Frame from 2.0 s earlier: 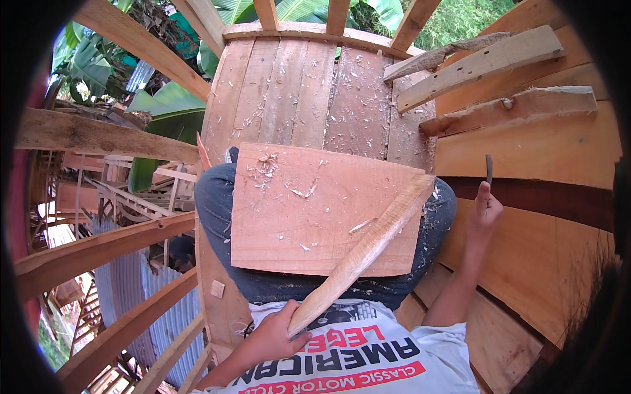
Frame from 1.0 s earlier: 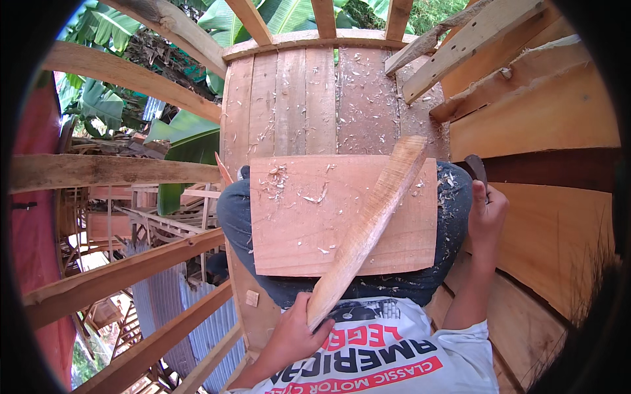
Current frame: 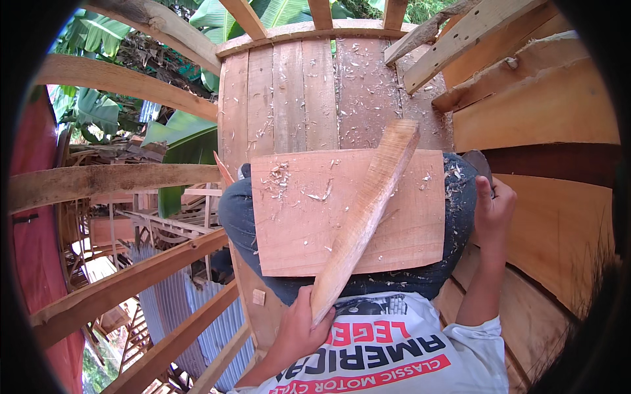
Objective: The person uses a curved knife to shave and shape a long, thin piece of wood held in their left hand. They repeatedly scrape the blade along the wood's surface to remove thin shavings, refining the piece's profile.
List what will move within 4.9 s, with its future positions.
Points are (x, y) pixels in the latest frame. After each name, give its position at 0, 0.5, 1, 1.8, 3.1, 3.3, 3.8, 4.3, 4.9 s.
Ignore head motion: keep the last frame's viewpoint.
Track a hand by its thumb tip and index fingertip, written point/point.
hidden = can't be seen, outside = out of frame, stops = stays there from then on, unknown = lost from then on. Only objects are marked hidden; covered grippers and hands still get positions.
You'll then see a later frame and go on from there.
long, flat tapered piece of wood: (365, 217) (351, 215) (354, 237) (362, 233) (360, 233) (359, 232) (360, 237) (359, 236) (364, 233)
curved knife with wooden handle: (481, 167) (377, 243) (358, 246) (354, 270) (357, 273) (359, 263) (359, 268) (380, 229) (381, 227)
left hand: (332, 309)/(318, 287) (322, 308)/(302, 288) (320, 325)/(317, 315) (320, 322)/(320, 309) (323, 320)/(323, 309) stops
right hand: (466, 175)/(473, 193) (367, 258)/(397, 249) (360, 252)/(392, 247) (379, 294)/(372, 285) (387, 281)/(377, 275) (385, 283)/(375, 278) (383, 287)/(376, 281) (395, 268)/(387, 261) (391, 258)/(388, 247)

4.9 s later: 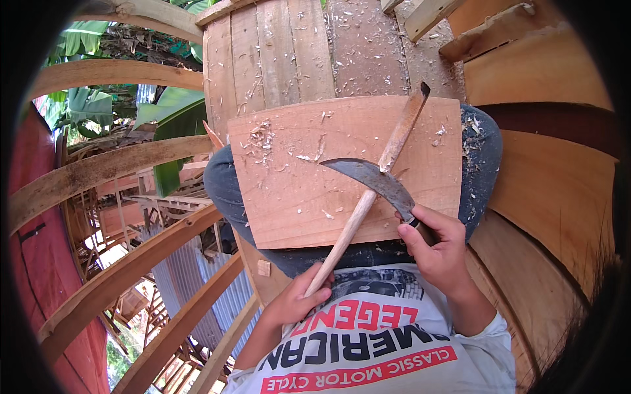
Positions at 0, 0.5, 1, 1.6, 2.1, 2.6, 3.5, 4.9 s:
curved knife with wooden handle: (388, 187) (396, 175) (380, 204) (455, 159) (397, 188) (396, 191) (407, 183) (404, 194)
right hand: (401, 225)/(398, 212) (404, 227)/(395, 227) (402, 244)/(394, 261) (429, 200)/(428, 201) (411, 236)/(409, 244) (415, 230)/(407, 244) (433, 215)/(416, 229) (427, 230)/(418, 239)

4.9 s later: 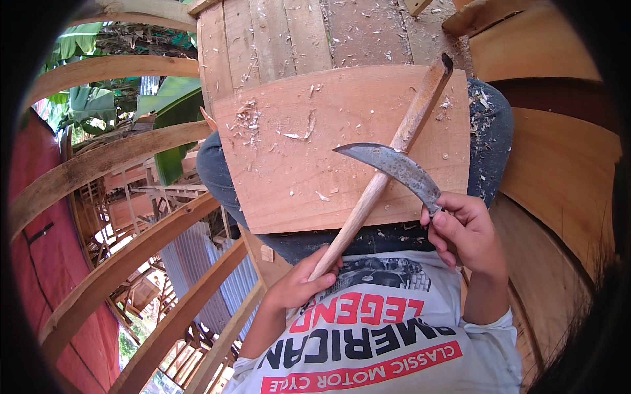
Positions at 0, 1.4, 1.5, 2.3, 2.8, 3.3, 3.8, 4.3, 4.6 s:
long, flat tapered piece of wood: (385, 175) (392, 173) (397, 168) (402, 168) (406, 172) (404, 171) (405, 181) (399, 189) (413, 195)
curved knife with wooden handle: (407, 173) (413, 173) (424, 163) (426, 162) (427, 164) (435, 164) (399, 207) (431, 148) (454, 153)
right hand: (433, 214)/(423, 224) (426, 228)/(412, 237) (438, 218)/(423, 227) (437, 220)/(423, 222) (438, 222)/(422, 224) (457, 210)/(443, 210) (431, 242)/(422, 229) (441, 220)/(455, 187) (463, 217)/(478, 186)

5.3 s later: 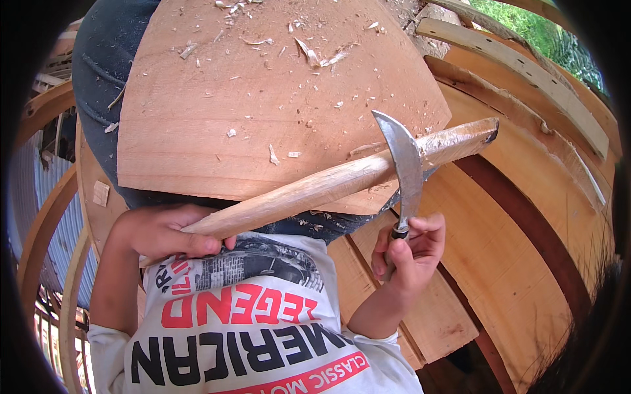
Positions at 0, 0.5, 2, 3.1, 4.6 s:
long, flat tapered piece of wood: (330, 185) (334, 178) (342, 167) (332, 172) (331, 165)
curved knife with wooden handle: (409, 177) (402, 167) (337, 178) (398, 163) (399, 167)
right hand: (397, 240)/(418, 222) (377, 231)/(400, 218) (359, 248)/(370, 222) (378, 234)/(404, 222) (402, 220)/(364, 229)

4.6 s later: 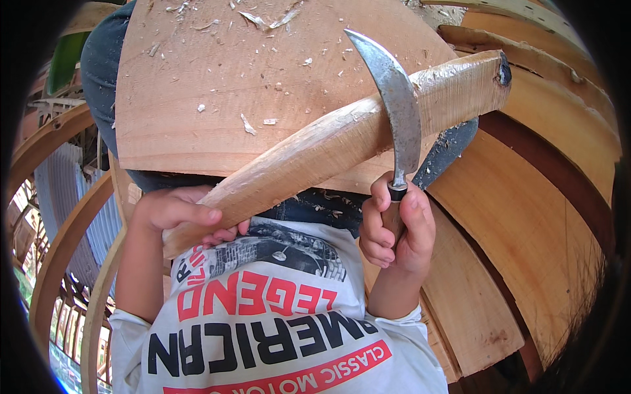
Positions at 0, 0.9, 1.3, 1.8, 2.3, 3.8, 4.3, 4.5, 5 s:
long, flat tapered piece of wood: (338, 140) (339, 143) (336, 139) (328, 145) (303, 119) (317, 119) (315, 115) (314, 114) (318, 127)
curved knife with wooden handle: (405, 126) (405, 126) (368, 160) (391, 128) (440, 131) (361, 149) (386, 132) (402, 121) (361, 152)
left hand: (221, 216)/(243, 228) (227, 218)/(245, 235) (216, 227)/(236, 237) (228, 226)/(242, 237) (206, 229)/(223, 230) (213, 239)/(179, 191) (208, 239)/(181, 187) (211, 238)/(185, 192) (209, 250)/(185, 203)
right hand: (419, 189)/(376, 204) (420, 186)/(385, 186) (401, 232)/(371, 236) (412, 186)/(369, 196) (415, 186)/(395, 169) (358, 169)/(401, 185) (381, 143)/(428, 159) (415, 118)/(443, 153) (358, 167)/(404, 181)

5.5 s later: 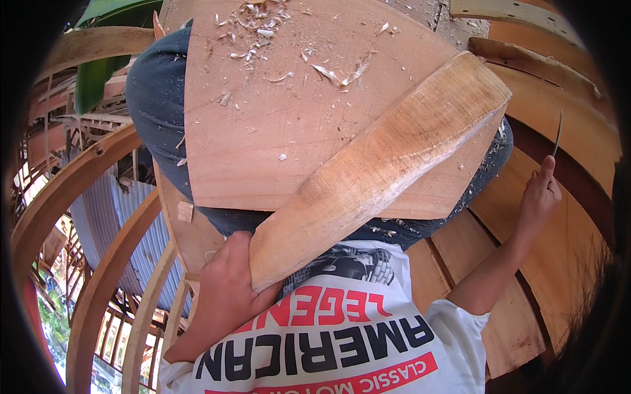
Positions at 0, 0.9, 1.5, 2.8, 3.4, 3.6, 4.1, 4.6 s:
long, flat tapered piece of wood: (375, 169) (386, 162) (385, 161) (396, 179) (388, 175) (376, 161) (367, 163) (357, 153)
curved knife with wooden handle: (557, 140) (467, 161) (424, 178) (480, 169) (461, 171) (469, 132) (440, 149) (477, 108)
left hand: (281, 271)/(257, 241) (308, 270)/(267, 243) (307, 267)/(267, 235) (308, 275)/(270, 242) (299, 280)/(269, 241) (299, 278)/(271, 240) (292, 280)/(280, 235) (288, 280)/(278, 224)
right hand: (542, 151)/(531, 182) (458, 171)/(478, 189) (419, 192)/(453, 198) (479, 172)/(490, 198) (452, 184)/(462, 197) (463, 150)/(477, 167) (445, 170)/(450, 183) (477, 131)/(482, 160)

